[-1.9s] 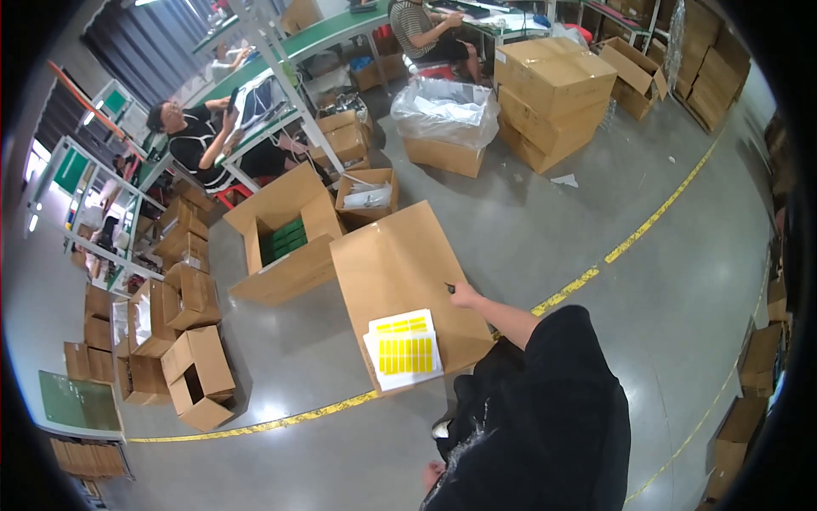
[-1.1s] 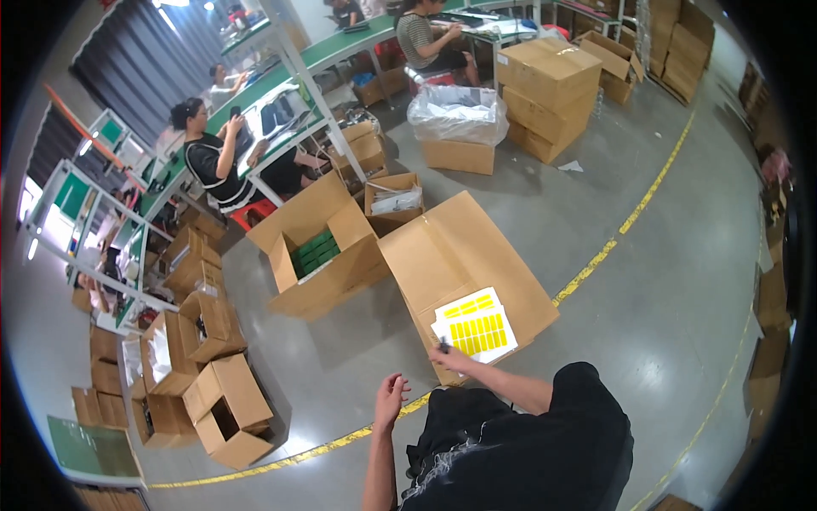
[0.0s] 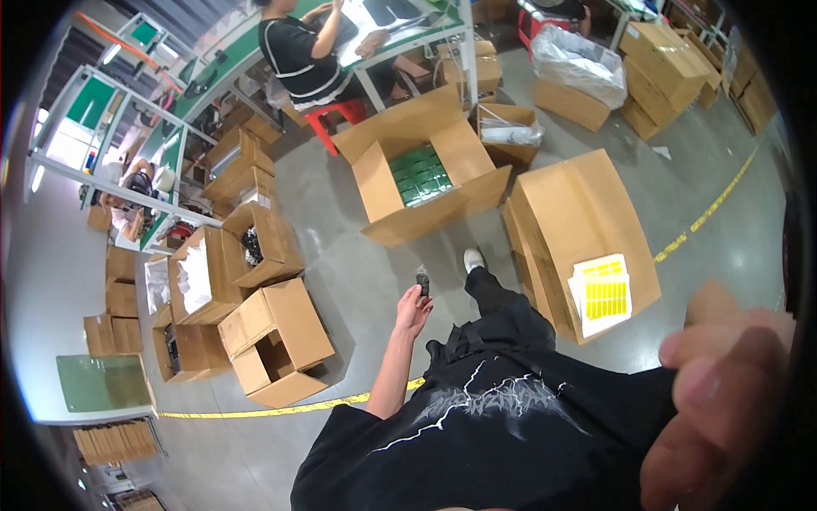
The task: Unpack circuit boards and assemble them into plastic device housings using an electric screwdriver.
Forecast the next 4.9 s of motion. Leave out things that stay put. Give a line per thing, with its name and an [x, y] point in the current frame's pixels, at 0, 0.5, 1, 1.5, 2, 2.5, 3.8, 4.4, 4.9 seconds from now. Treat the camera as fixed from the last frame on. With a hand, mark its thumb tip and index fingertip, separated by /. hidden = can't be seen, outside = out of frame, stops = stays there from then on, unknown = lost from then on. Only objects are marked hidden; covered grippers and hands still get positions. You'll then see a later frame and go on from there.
small black cutter: [423, 282] [393, 209] [397, 169] [409, 170] [417, 203] [421, 199] stops
stack of clear trays of green circuit boards: [419, 176] [419, 176] [419, 176] [419, 176] [419, 176] [419, 176] [422, 204] [432, 215] [431, 212]
left hand: [416, 288]/[419, 287] [391, 212]/[393, 215] [394, 174]/[395, 178] [410, 176]/[413, 180] [424, 208]/[415, 214] [427, 206]/[419, 208] [364, 224]/[357, 228] [374, 227]/[370, 234] [381, 222]/[367, 230]
right hand: [631, 399]/[640, 377] outside [455, 11]/outside [453, 166]/[455, 164] [449, 208]/[449, 207] [485, 177]/[486, 173] [486, 180]/[492, 184] [486, 175]/[490, 189] [496, 179]/[488, 172]

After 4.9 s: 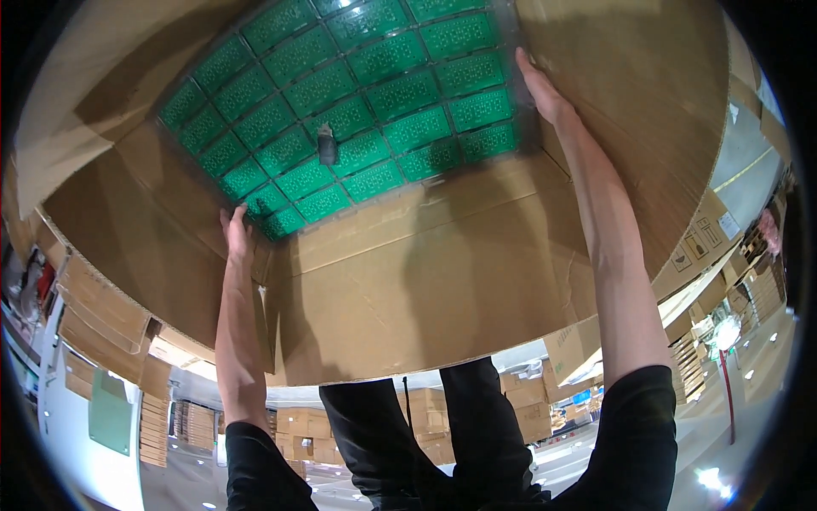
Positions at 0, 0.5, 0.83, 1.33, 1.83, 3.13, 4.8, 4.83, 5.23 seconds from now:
stack of clear trays of green circuit boards: [347, 109] [349, 105] [349, 104] [346, 104] [338, 88] [359, 86] [366, 93] [365, 93] [376, 100]
left hand: [244, 202]/[225, 204] [247, 202]/[228, 204] [250, 201]/[229, 203] [249, 202]/[228, 205] [241, 208]/[229, 201] [250, 199]/[239, 192] [249, 181]/[257, 175] [244, 185]/[258, 176] [247, 188]/[260, 177]
right hand: [526, 53]/[524, 54] [531, 51]/[527, 54] [534, 50]/[529, 53] [526, 51]/[522, 58] [512, 56]/[479, 74] [535, 71]/[535, 88] [602, 72]/[586, 67] [596, 73]/[578, 63] [606, 73]/[587, 73]

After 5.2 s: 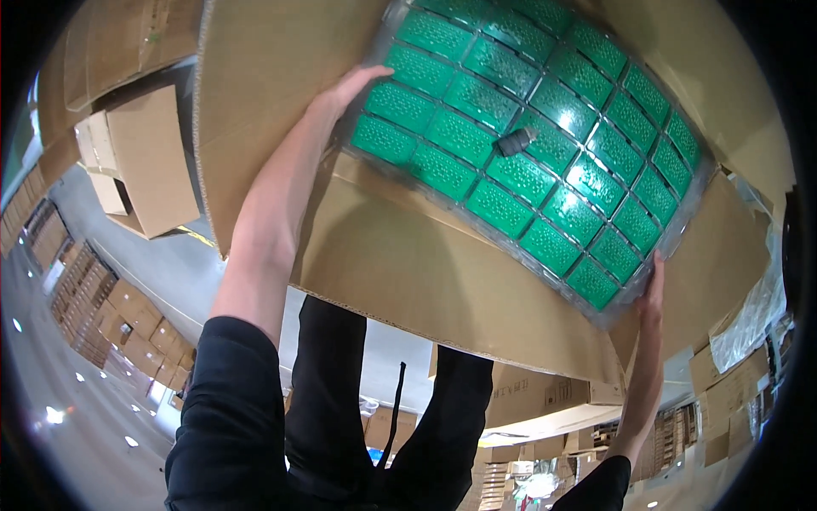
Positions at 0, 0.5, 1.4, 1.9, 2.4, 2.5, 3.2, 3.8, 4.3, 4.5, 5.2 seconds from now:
stack of clear trays of green circuit boards: [536, 134] [546, 141] [548, 146] [555, 221] [528, 420] [518, 424] [460, 410] [427, 378] [483, 361] [443, 357] [424, 366]
left hand: [389, 72]/[388, 75] [384, 71]/[385, 81] [357, 51]/[375, 70] [342, 147]/[337, 119] [370, 412]/[431, 312] [384, 424]/[449, 333] [491, 409]/[546, 320] [565, 373]/[569, 337] [667, 301]/[666, 249] [750, 209]/[703, 153] [680, 310]/[670, 210]
right hand: [659, 253]/[643, 242] [669, 282]/[656, 268] [666, 280]/[652, 264] [648, 381]/[646, 355] [543, 500]/[552, 479] [528, 500]/[538, 481] [366, 450]/[374, 440] [275, 406]/[274, 396] [277, 417]/[292, 404] [249, 420]/[265, 403] [266, 388]/[283, 375]

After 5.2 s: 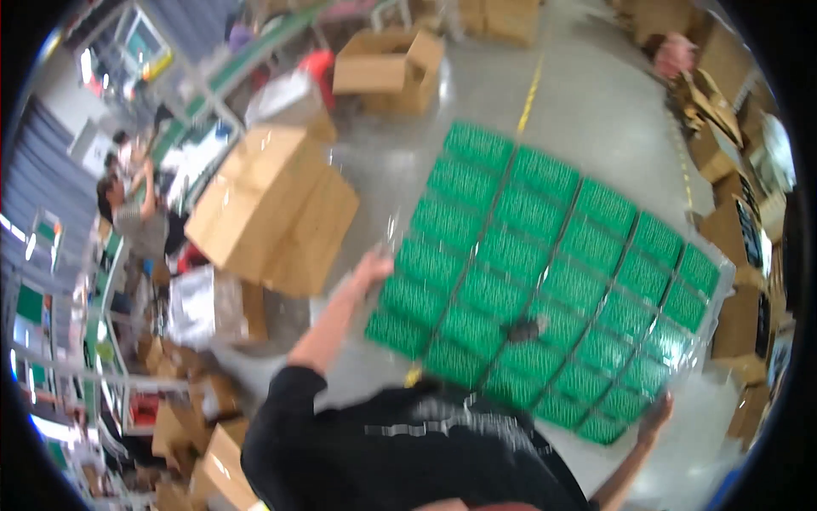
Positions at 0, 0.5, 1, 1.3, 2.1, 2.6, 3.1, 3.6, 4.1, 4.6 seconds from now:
stack of clear trays of green circuit boards: [539, 284] [544, 305] [545, 309] [541, 304] [539, 299] [535, 289] [530, 298] [514, 314] [522, 309] [515, 305]
left hand: [387, 271]/[395, 248] [377, 307]/[379, 282] [355, 316]/[348, 286] [337, 363]/[341, 329] [345, 273]/[352, 232] [362, 208]/[379, 174] [378, 194]/[397, 167] [344, 204]/[366, 184] [356, 207]/[375, 186] [363, 211]/[379, 190]
right hand: [669, 402]/[667, 384] [680, 381]/[673, 375] [664, 367]/[653, 358] [667, 346]/[658, 333] [625, 394]/[628, 370] [585, 418]/[594, 396] [574, 449]/[586, 427] [564, 444]/[572, 419] [576, 440]/[582, 420] [582, 433]/[581, 419]

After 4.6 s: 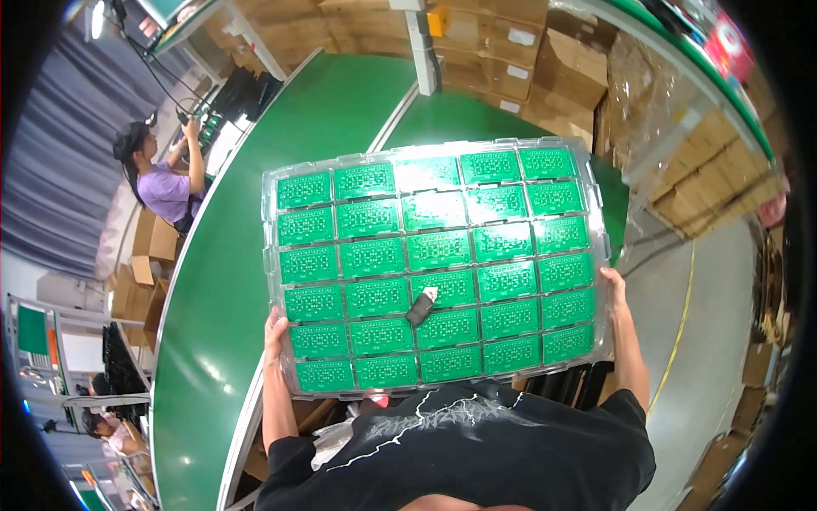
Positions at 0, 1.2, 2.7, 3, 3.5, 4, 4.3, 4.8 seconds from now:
stack of clear trays of green circuit boards: [437, 264] [514, 256] [496, 252] [493, 254] [484, 263] [480, 262] [482, 262] [475, 264]
left hand: [283, 320]/[284, 303] [386, 218]/[394, 216] [372, 235]/[369, 227] [358, 245]/[361, 240] [371, 254]/[364, 245] stops
right hand: [604, 269]/[591, 268] [643, 330]/[626, 328] [615, 319]/[612, 319] [615, 307]/[608, 306] [613, 311]/[614, 317] stops

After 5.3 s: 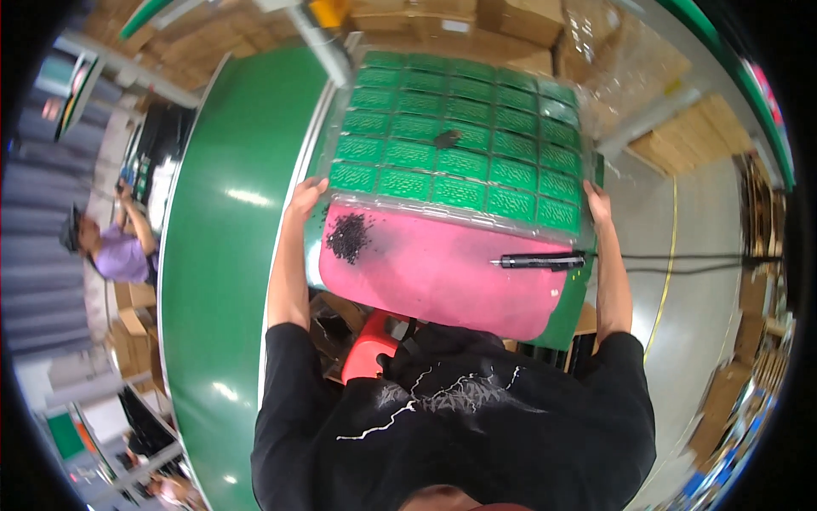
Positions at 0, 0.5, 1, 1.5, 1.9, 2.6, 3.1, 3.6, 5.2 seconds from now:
small black cutter: [447, 139] [447, 139] [447, 139] [447, 139] [447, 139] [349, 205] [329, 232] [314, 252] [314, 252]
stack of clear trays of green circuit boards: [457, 144] [453, 143] [459, 146] [456, 149] [452, 148] [457, 122] stops
red plastic stool: [370, 351] [370, 351] [370, 351] [370, 351] [370, 351] [370, 351] [370, 351] [372, 377] [452, 362]
left hand: [324, 181]/[315, 179] [319, 180]/[315, 179] [320, 182]/[319, 179] [324, 181]/[323, 177] [315, 187]/[306, 182] [412, 439]/[414, 434] [437, 435]/[438, 430] [385, 368]/[368, 370] [366, 290]/[373, 281]
right hand: [584, 180]/[587, 184] [582, 186]/[581, 200] [584, 182]/[585, 192] [588, 190]/[581, 201] [571, 170]/[582, 161] [362, 202]/[344, 195] [321, 273]/[303, 270] [421, 300]/[403, 298] [532, 396]/[553, 397]

